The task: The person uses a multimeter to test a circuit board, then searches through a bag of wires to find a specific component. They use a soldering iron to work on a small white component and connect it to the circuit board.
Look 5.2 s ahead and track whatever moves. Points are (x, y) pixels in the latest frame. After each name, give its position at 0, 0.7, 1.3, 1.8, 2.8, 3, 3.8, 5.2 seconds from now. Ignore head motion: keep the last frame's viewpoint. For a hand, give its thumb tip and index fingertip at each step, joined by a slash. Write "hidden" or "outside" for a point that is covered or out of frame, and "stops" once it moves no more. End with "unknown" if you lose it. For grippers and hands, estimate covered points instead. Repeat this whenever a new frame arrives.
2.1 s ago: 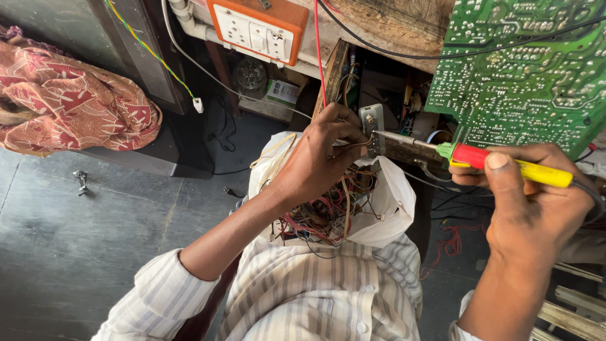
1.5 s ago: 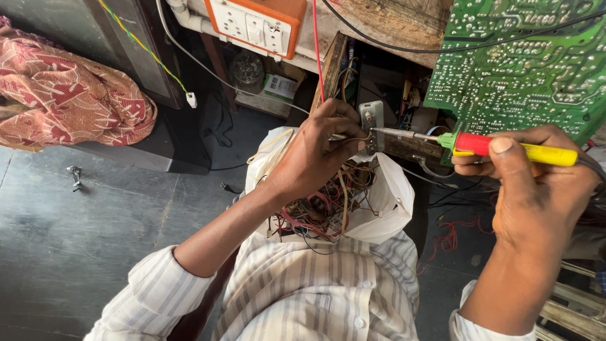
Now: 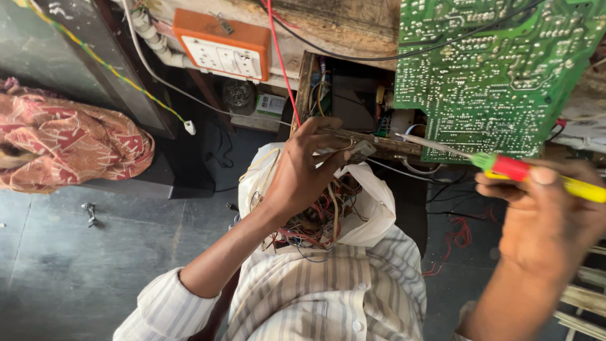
red and yellow soldering iron: (509, 169) outside hidden hidden hidden hidden hidden hidden
white plastic bag of wires: (320, 204) (320, 204) (320, 204) (320, 204) (332, 189) (335, 180) (224, 199) (242, 166)
beige wire with white connector: (334, 204) (316, 185) (345, 183) (328, 197) (398, 183) (381, 186) (330, 183) (405, 190)
small grey-white component strip: (360, 152) (341, 154) (362, 144) (377, 135) (352, 196) hidden hidden hidden
left hand: (344, 156)/(347, 145) (330, 154)/(331, 147) (352, 140)/(355, 133) (334, 165)/(337, 158) (290, 191)/(273, 176) (287, 187)/(275, 182) (231, 165)/(225, 171) (382, 197)/(384, 194)
right hand: (537, 185)/(531, 185) outside (494, 174)/(491, 146) (382, 134)/(410, 122) (403, 212)/(418, 196) (380, 210)/(385, 194) (343, 198)/(338, 184) (455, 222)/(474, 199)

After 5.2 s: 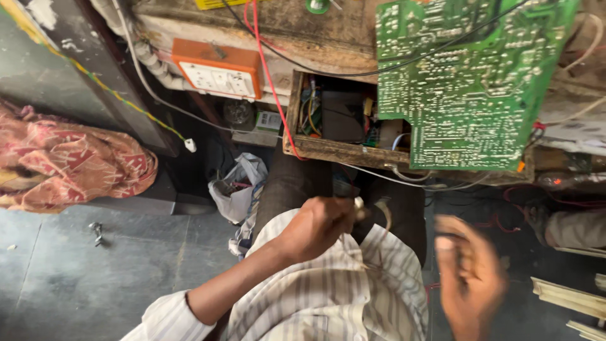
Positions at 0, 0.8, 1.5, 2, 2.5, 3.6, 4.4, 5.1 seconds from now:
beige wire with white connector: (381, 210) (341, 212) (347, 190) (291, 160) (286, 148) (274, 152) (294, 161) (282, 159)
large green circuit board: (469, 76) (464, 65) (462, 62) (500, 38) (565, 9) (535, 29) (525, 19) (530, 7)
left hand: (357, 218)/(361, 214) (368, 170)/(368, 172) (369, 140)/(369, 144) (384, 120)/(386, 110) (393, 91)/(398, 79) (401, 92)/(401, 84) (416, 105)/(403, 77) (415, 103)/(403, 83)
right hand: (434, 242)/(451, 218) (390, 162)/(475, 123) (399, 136)/(514, 78) (427, 157)/(493, 84) (464, 158)/(509, 101) (446, 163)/(495, 98) (435, 164)/(494, 95) (433, 159)/(486, 99)

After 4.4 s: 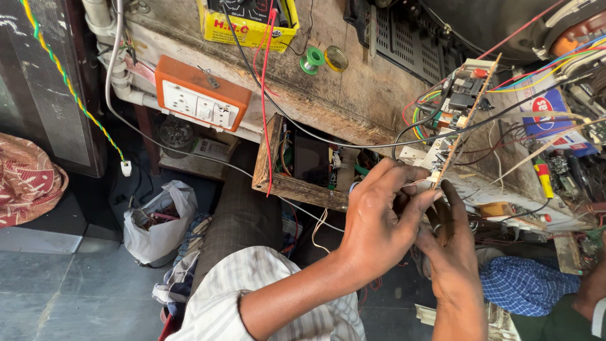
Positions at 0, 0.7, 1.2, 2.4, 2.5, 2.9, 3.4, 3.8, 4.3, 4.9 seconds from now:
beige wire with white connector: (320, 224) (310, 222) (318, 221) (341, 266) (339, 264) (353, 237) (374, 228) (382, 230) (383, 228) (369, 224)
large green circuit board: (459, 137) (464, 132) (454, 139) (435, 160) (436, 161) (435, 156) (434, 156) (434, 154) (431, 154) (422, 149)
left hand: (435, 196)/(425, 174) (439, 197)/(428, 180) (427, 191)/(428, 170) (396, 171)/(389, 174) (389, 175)/(384, 178) (386, 190)/(384, 174) (389, 181)/(393, 180) (396, 186)/(393, 178) (395, 186)/(390, 178) (374, 180)/(372, 175)
right hand: (414, 230)/(444, 182) (417, 227)/(441, 185) (417, 224)/(444, 182) (425, 253)/(527, 214) (425, 253)/(530, 214) (421, 242)/(515, 207) (428, 238)/(517, 204) (429, 236)/(516, 201) (426, 234)/(516, 200) (412, 220)/(494, 194)

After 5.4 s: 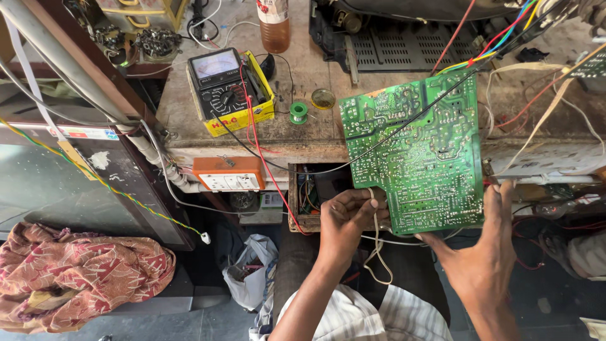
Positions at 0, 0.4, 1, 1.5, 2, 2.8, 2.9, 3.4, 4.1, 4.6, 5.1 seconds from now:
beige wire with white connector: (377, 244) (375, 233) (378, 220) (365, 230) (361, 232) (363, 247) (363, 248) (375, 265) (398, 268) (387, 263) (385, 259)
large green circuit board: (417, 152) (413, 148) (416, 126) (404, 130) (398, 138) (404, 154) (405, 155) (408, 160) stops
left hand: (373, 201)/(375, 195) (372, 191)/(372, 185) (375, 178)/(374, 170) (366, 226)/(366, 223) (362, 235)/(361, 230) (365, 249)/(365, 246) (365, 250)/(366, 246) (370, 252)/(369, 248) (356, 230)/(353, 226) (430, 313)/(430, 291) (432, 309)/(432, 312)
right hand: (420, 232)/(493, 186) (404, 220)/(480, 189) (409, 202)/(478, 182) (410, 205)/(476, 182) (407, 214)/(465, 191) (415, 230)/(457, 205) (416, 230)/(457, 206) (394, 306)/(384, 302) (467, 320)/(455, 329) (456, 325)/(443, 326) (466, 308)/(441, 307)

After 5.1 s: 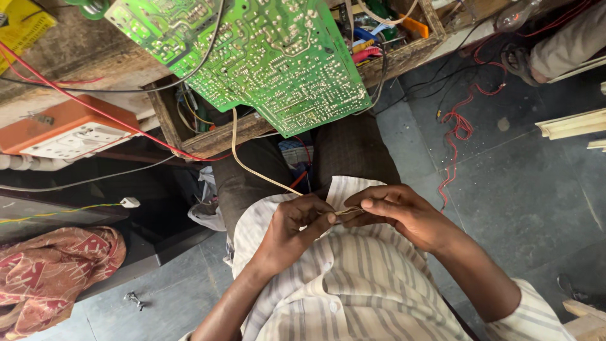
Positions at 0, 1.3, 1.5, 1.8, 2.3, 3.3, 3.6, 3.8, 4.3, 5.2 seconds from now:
beige wire with white connector: (275, 183) (265, 179) (268, 178) (269, 174) (264, 175) (266, 176) (264, 175) (263, 173) (264, 170) (256, 165)
left hand: (332, 218)/(333, 219) (345, 214)/(343, 215) (340, 208)/(340, 211) (342, 210)/(343, 211) (343, 213)/(343, 208) (319, 186)/(323, 193) (325, 194)/(326, 198) (331, 199)/(330, 202) (332, 199)/(331, 202) (318, 188)/(318, 189)
right hand: (366, 203)/(347, 208) (355, 199)/(349, 191) (360, 196)/(355, 186) (363, 200)/(359, 182) (354, 195)/(351, 192) (354, 190)/(350, 194) (357, 184)/(350, 174) (350, 184)/(346, 174) (356, 172)/(345, 175) outside

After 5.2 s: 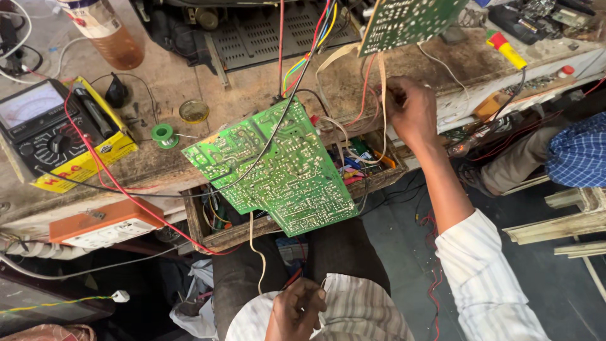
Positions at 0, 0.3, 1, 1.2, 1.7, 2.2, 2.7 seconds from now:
small brown square circuit board: hidden (406, 135) (338, 270) (334, 262) (331, 265) (322, 284) (333, 276)
left hand: (321, 295)/(321, 296) (314, 290)/(311, 289) (320, 300)/(316, 300) (317, 302)/(313, 298) (316, 302)/(312, 300) (315, 301)/(315, 295) (309, 293)/(308, 291)
right hand: (385, 97)/(386, 83) (410, 152)/(438, 126) (355, 280)/(373, 244) (346, 281)/(358, 245) (341, 283)/(351, 244) (333, 302)/(343, 265) (342, 298)/(357, 261)

